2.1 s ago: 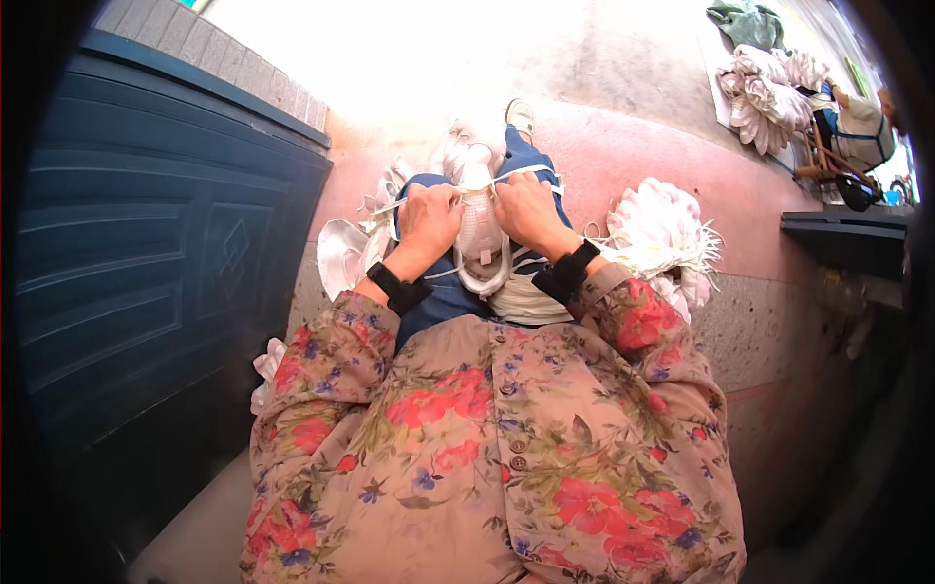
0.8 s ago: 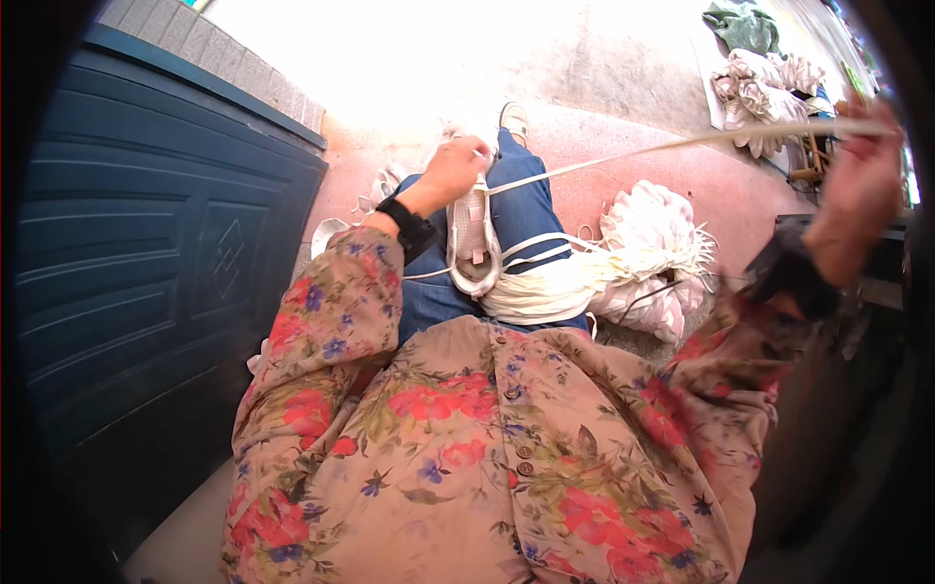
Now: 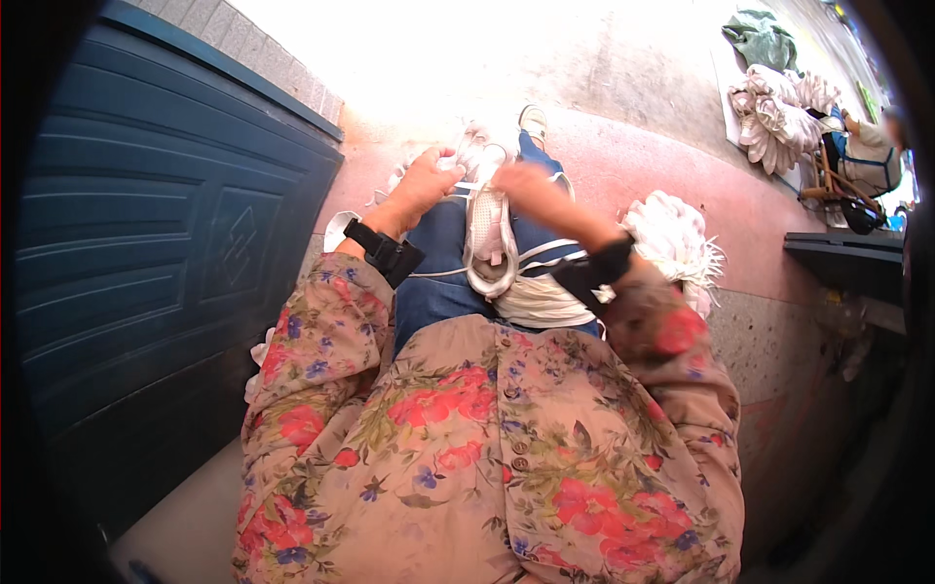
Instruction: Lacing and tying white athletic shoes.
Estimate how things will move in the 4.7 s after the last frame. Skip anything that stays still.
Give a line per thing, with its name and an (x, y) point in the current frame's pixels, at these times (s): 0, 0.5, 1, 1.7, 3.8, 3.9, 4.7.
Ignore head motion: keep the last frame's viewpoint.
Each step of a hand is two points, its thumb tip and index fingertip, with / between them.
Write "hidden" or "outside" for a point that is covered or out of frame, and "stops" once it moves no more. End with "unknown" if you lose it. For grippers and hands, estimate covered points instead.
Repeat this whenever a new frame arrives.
white shoelace: (475, 187) (608, 165) (505, 197) (483, 196) (502, 180) (504, 182) (606, 191)
left hand: (458, 175)/(452, 158) (492, 211)/(499, 196) (328, 118)/(340, 126) (455, 214)/(457, 218) (492, 170)/(481, 172) (497, 183)/(487, 181) (501, 172)/(500, 160)

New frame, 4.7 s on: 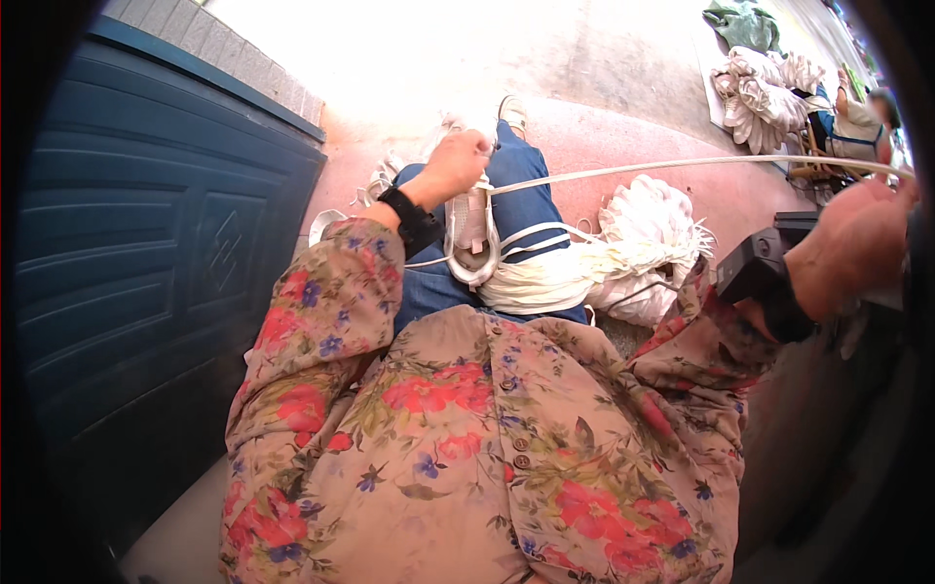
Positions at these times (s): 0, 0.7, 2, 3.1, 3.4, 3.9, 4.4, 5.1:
white shoelace: (584, 174) (449, 186) (468, 193) (470, 194) (468, 191) (474, 192) (471, 192) (455, 183)
left hand: (479, 162)/(477, 150) (435, 182)/(438, 164) (343, 109)/(352, 131) (457, 210)/(447, 214) (457, 209)/(446, 214) (471, 205)/(462, 209) (467, 206)/(462, 208) (267, 46)/(283, 41)

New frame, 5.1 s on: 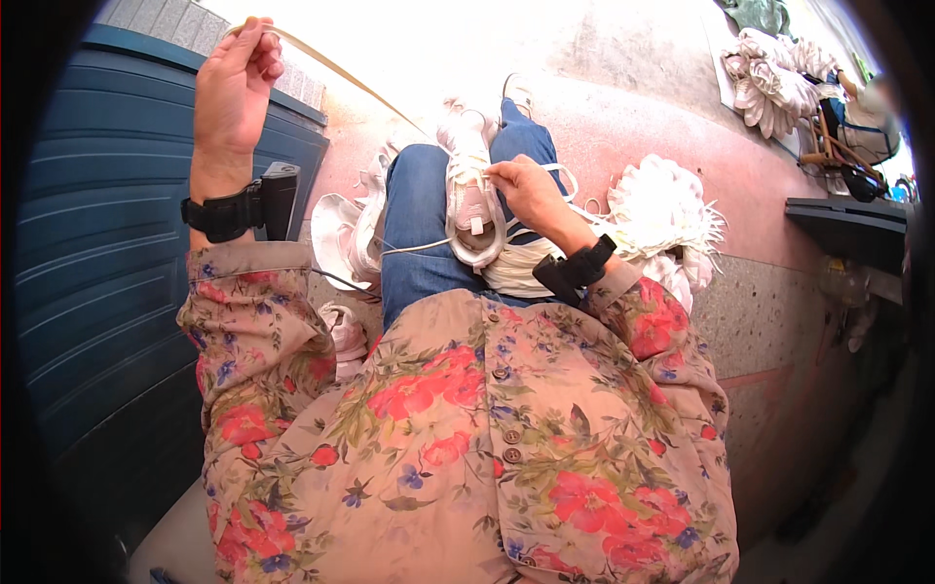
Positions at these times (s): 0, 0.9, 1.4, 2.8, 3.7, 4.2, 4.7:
white shoelace: (457, 158) (471, 163) (466, 165) (469, 178) (468, 171) (481, 171) (481, 156)
left hand: (255, 25)/(273, 19) (460, 137)/(453, 132) (453, 190)/(451, 180) (434, 201)/(434, 197) (445, 192)/(443, 188) (471, 161)/(469, 147) (498, 131)/(491, 109)
right hand: (498, 173)/(495, 172) (481, 177)/(481, 178) (476, 176)/(475, 172) (505, 191)/(501, 190) (494, 193)/(500, 189) (504, 194)/(505, 184) (494, 191)/(493, 184)

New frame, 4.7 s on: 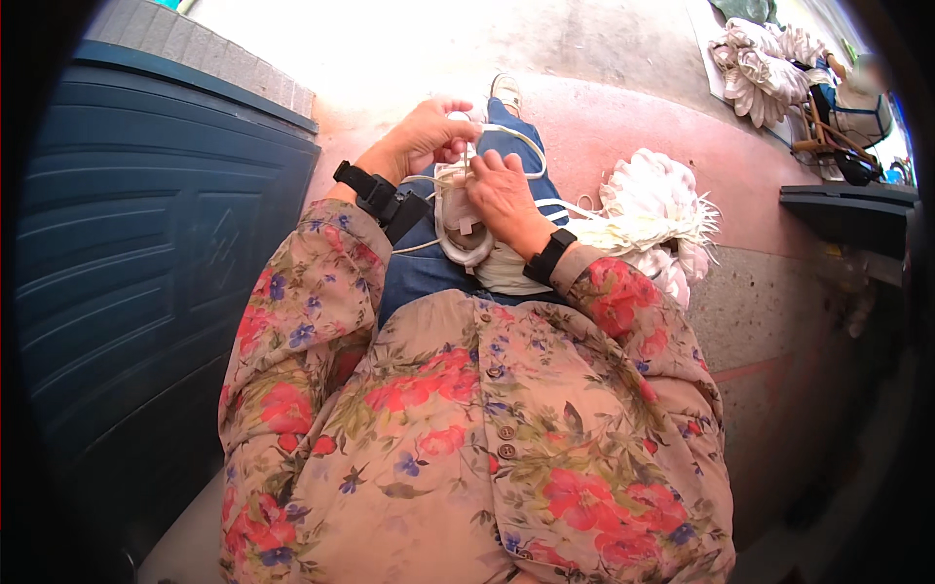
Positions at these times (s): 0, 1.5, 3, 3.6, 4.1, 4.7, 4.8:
white athletic shoe upper: (460, 201) (460, 199) (460, 203) (458, 205) (468, 198) (451, 186) (448, 184)
white shoelace: (466, 158) (438, 177) (452, 181) (448, 184) (461, 177) stops
left hand: (480, 131)/(473, 111) (421, 169)/(419, 154) (397, 198)/(404, 202) (418, 209)/(418, 212) (439, 201)/(436, 206) (427, 212)/(419, 202) (425, 212)/(420, 201)
right hand: (481, 191)/(479, 185) (454, 201)/(458, 199) (500, 200)/(501, 201) (487, 200)/(487, 202) (496, 193)/(499, 192) (468, 206)/(477, 204) (469, 204)/(475, 202)

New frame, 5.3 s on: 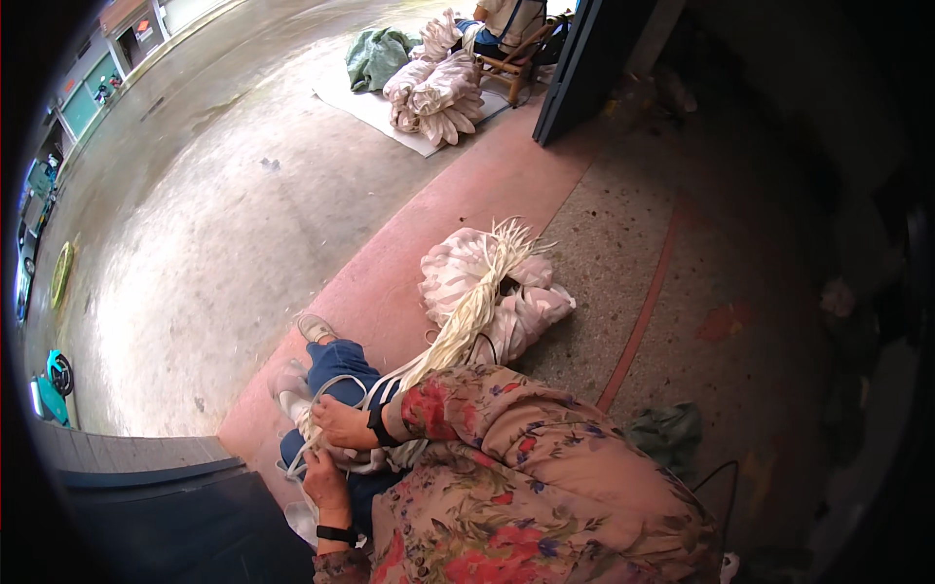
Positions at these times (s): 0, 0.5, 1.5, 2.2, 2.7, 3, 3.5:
white athletic shoe upper: (318, 432) (334, 452) (326, 434) (362, 457) (364, 459) (383, 455) hidden
white shoelace: (308, 429) (312, 453) (312, 453) hidden hidden hidden hidden
white athletic shoe upper: hidden hidden (306, 513) (306, 440) (303, 444) (314, 445) (306, 434)
left hand: (326, 459)/(323, 453) (283, 452)/(273, 449) (302, 522)/(306, 514) (316, 500)/(296, 482) (349, 477)/(332, 464) (374, 480)/(358, 460) (366, 461)/(352, 437)
right hand: (337, 438)/(337, 433) (302, 435)/(292, 422) (299, 481)/(300, 482) (290, 375)/(290, 385) (372, 431)/(370, 451) (375, 432)/(367, 445) (372, 438)/(370, 452)

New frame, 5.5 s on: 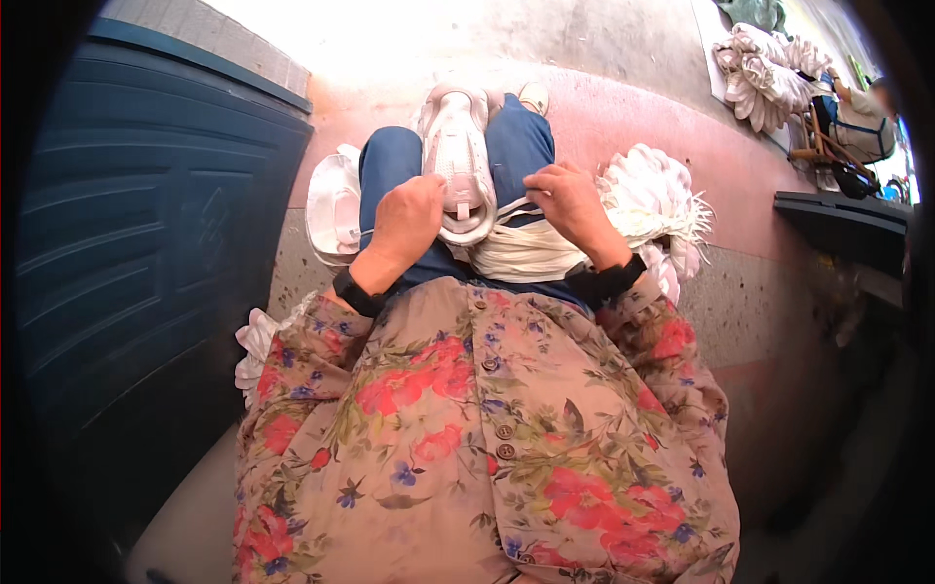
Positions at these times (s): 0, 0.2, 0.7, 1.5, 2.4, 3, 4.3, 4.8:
white shoelace: (514, 206) (514, 207) (544, 74) (475, 148) (452, 140) (453, 145) (459, 129) (473, 147)
left hand: (444, 195)/(440, 192) (507, 207)/(504, 204) (441, 123)/(451, 142) (454, 147)/(444, 139) (445, 149)/(436, 144) (444, 149)/(436, 138) (204, 151)/(201, 151) (465, 145)/(471, 151)
right hand: (532, 193)/(530, 184) (539, 203)/(532, 198) (688, 53)/(695, 51) (486, 141)/(482, 145) (474, 141)/(470, 139) (471, 139)/(465, 135) (773, 151)/(762, 135) (492, 154)/(491, 158)

